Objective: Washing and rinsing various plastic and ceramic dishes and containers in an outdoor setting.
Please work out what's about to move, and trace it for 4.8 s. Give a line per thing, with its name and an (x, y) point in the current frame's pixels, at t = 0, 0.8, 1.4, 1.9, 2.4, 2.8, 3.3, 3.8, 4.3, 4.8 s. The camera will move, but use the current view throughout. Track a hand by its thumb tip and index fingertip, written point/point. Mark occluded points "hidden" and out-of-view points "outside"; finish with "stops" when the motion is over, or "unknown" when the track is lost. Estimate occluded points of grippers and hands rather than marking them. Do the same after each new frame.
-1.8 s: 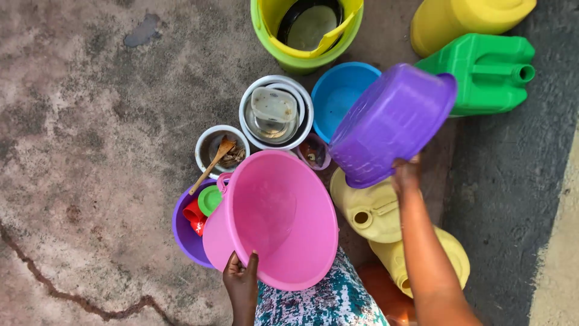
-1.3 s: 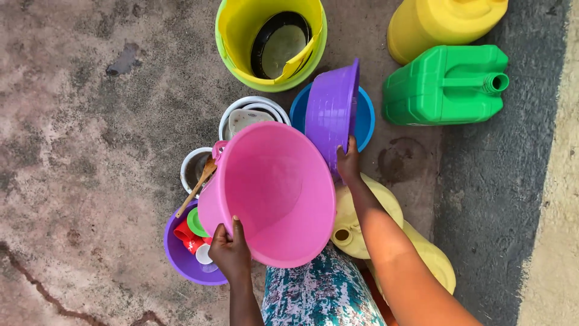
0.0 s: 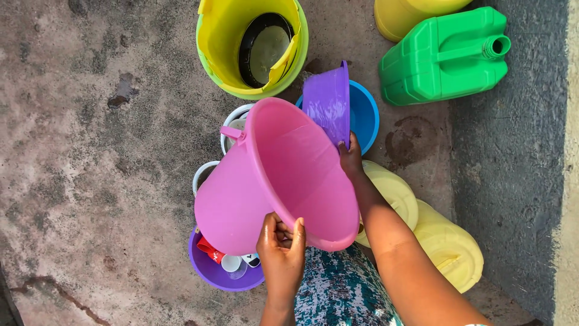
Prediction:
pink plastic bucket: (274, 179) (279, 144) (272, 83) (264, 85) (257, 80) (266, 66) (278, 54) (262, 131) (211, 262) (184, 291)
purple plastic basin: (327, 106) (345, 107) (353, 111) (360, 109) (357, 112) (359, 117) (355, 105) (357, 102) (258, 183) (178, 235)
left hand: (303, 219)/(294, 219) (266, 187)/(263, 195) (257, 142)/(256, 152) (242, 143)/(243, 155) (239, 146)/(234, 146) (243, 135)/(240, 134) (254, 119)/(254, 137) (239, 184)/(221, 186) (190, 305)/(180, 306) outside
right hand: (338, 140)/(342, 128) (353, 134)/(354, 124) (367, 115)/(367, 109) (392, 121)/(388, 120) (394, 132)/(390, 133) (386, 130)/(381, 132) (342, 122)/(345, 121) (360, 125)/(361, 118) (310, 223)/(308, 213) (252, 271)/(240, 263)

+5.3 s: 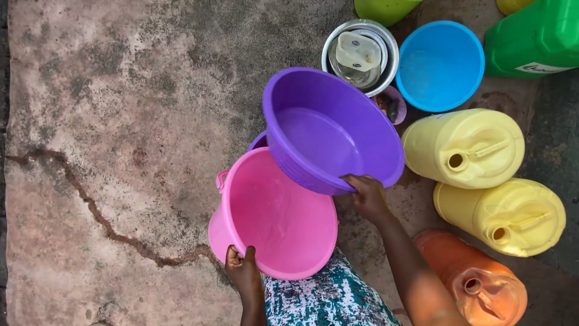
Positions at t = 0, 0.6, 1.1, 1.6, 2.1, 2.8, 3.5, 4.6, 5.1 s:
pink plastic bucket: (274, 217) (252, 198) (220, 190) (209, 171) (210, 151) (203, 144) (220, 129) (395, 188) (388, 179)
purple plastic basin: (332, 131) (232, 99) (242, 94) (237, 87) stops
pale yellow jerrycan with colourful label: (465, 149) (465, 149) (465, 149) (465, 149) (465, 149) (465, 149) (465, 149) (441, 145) (432, 161)
left hand: (252, 244)/(249, 243) (231, 232)/(230, 225) (198, 226)/(198, 225) (177, 204)/(177, 209) (216, 152)/(214, 148) (228, 139)/(219, 130) (216, 141)/(217, 139) (372, 210)/(372, 206) (377, 203)/(376, 203)
right hand: (355, 189)/(341, 175) (248, 114)/(238, 112) (261, 135)/(272, 119) (217, 243)/(217, 225) (227, 162)/(229, 161) (232, 138)/(233, 137) (234, 155)/(234, 153) (482, 127)/(470, 126) (468, 154)/(449, 155)

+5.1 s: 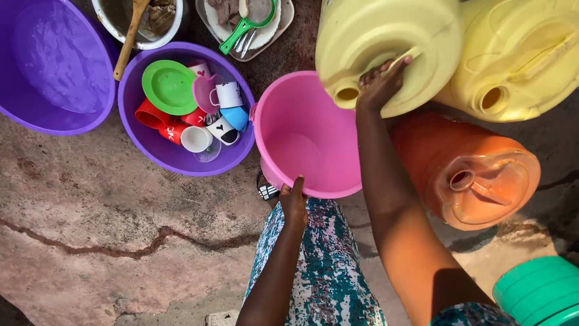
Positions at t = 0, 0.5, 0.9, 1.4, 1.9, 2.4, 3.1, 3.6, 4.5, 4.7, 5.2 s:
pink plastic bucket: (309, 136) (299, 166) (290, 170) (288, 172) (289, 177) stops
pale yellow jerrycan with colourful label: (389, 53) (346, 65) (346, 71) (339, 69) (342, 68) (344, 65) (340, 65) (344, 63) stops
left hand: (301, 178)/(302, 176) (299, 185)/(296, 190) (300, 189)/(295, 196) (296, 193)/(292, 198) (296, 200)/(292, 202) (297, 202)/(293, 205) (295, 208)/(292, 211) (296, 205)/(293, 208) stops
right hand: (414, 59)/(387, 68) (313, 135)/(327, 120) (325, 145)/(337, 128) (324, 142)/(331, 129) (325, 139)/(329, 133) (330, 137)/(333, 130) (330, 133)/(333, 127) (334, 135)/(336, 129) stops

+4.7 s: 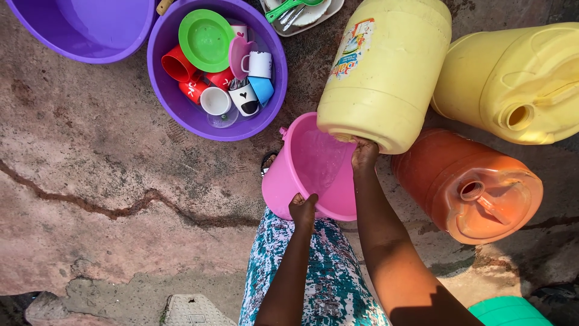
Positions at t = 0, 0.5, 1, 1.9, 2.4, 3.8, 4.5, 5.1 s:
pink plastic bucket: (312, 168) (314, 168) (323, 178) (277, 148) (56, 100) outside (232, 52) (360, 95)
pale yellow jerrycan with colourful label: (385, 72) (388, 72) (417, 55) outside outside outside outside outside
left hand: (316, 195)/(313, 196) (316, 197)/(314, 197) (319, 208)/(317, 208) (260, 203)/(258, 199) (84, 139)/(85, 144) outside (213, 131)/(214, 122) (325, 149)/(320, 141)
right hand: (357, 138)/(361, 132) (360, 138)/(365, 132) (417, 84)/(424, 83) (368, 173)/(369, 138) (174, 156)/(167, 148) (73, 121)/(62, 118) (292, 167)/(276, 152) outside

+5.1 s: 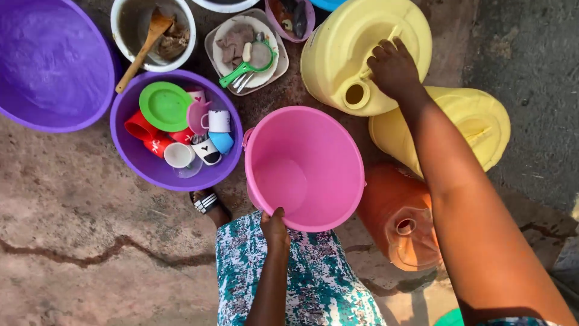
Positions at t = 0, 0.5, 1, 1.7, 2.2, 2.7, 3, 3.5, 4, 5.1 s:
pale yellow jerrycan with colourful label: (365, 54) (382, 53) (385, 51) (370, 85) (377, 140) (388, 145) (398, 134) (443, 94) (441, 98) (431, 85)
left hand: (282, 208)/(278, 201) (273, 201)/(269, 197) (340, 170)/(335, 158) (405, 58)/(401, 75) (445, 92)/(439, 106) (506, 137)/(461, 145) (466, 136)/(439, 148) (423, 150)/(403, 160) (390, 147)/(384, 170) (375, 146)/(378, 166)
right hand: (373, 69)/(371, 57) (385, 79)/(387, 71) (384, 71)/(387, 69) (426, 61)/(422, 62) (402, 73)/(393, 79) (377, 60)/(370, 80) (428, 36)/(413, 54) outside/(520, 5) outside/(531, 6) outside

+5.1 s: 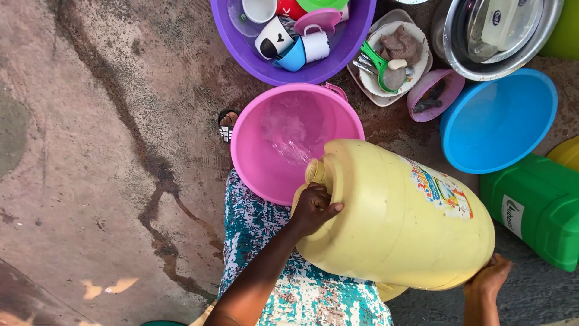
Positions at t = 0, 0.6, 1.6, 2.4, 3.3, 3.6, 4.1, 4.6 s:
pale yellow jerrycan with colourful label: (393, 216) (394, 212) (393, 210) (393, 212) (393, 213) (392, 212) (385, 211) (377, 218)
left hand: (344, 207)/(319, 215) (339, 204)/(327, 212) (335, 199)/(323, 207) (338, 198)/(326, 208) (338, 197)/(323, 207) (338, 197)/(324, 206) (338, 197)/(322, 204) (349, 221)/(328, 225)
right hand: (501, 256)/(480, 241) (505, 252)/(478, 237) (500, 249)/(479, 238) (497, 252)/(480, 241) (496, 255)/(481, 245) (493, 255)/(478, 248) (482, 252)/(468, 247) (459, 241)/(445, 233)

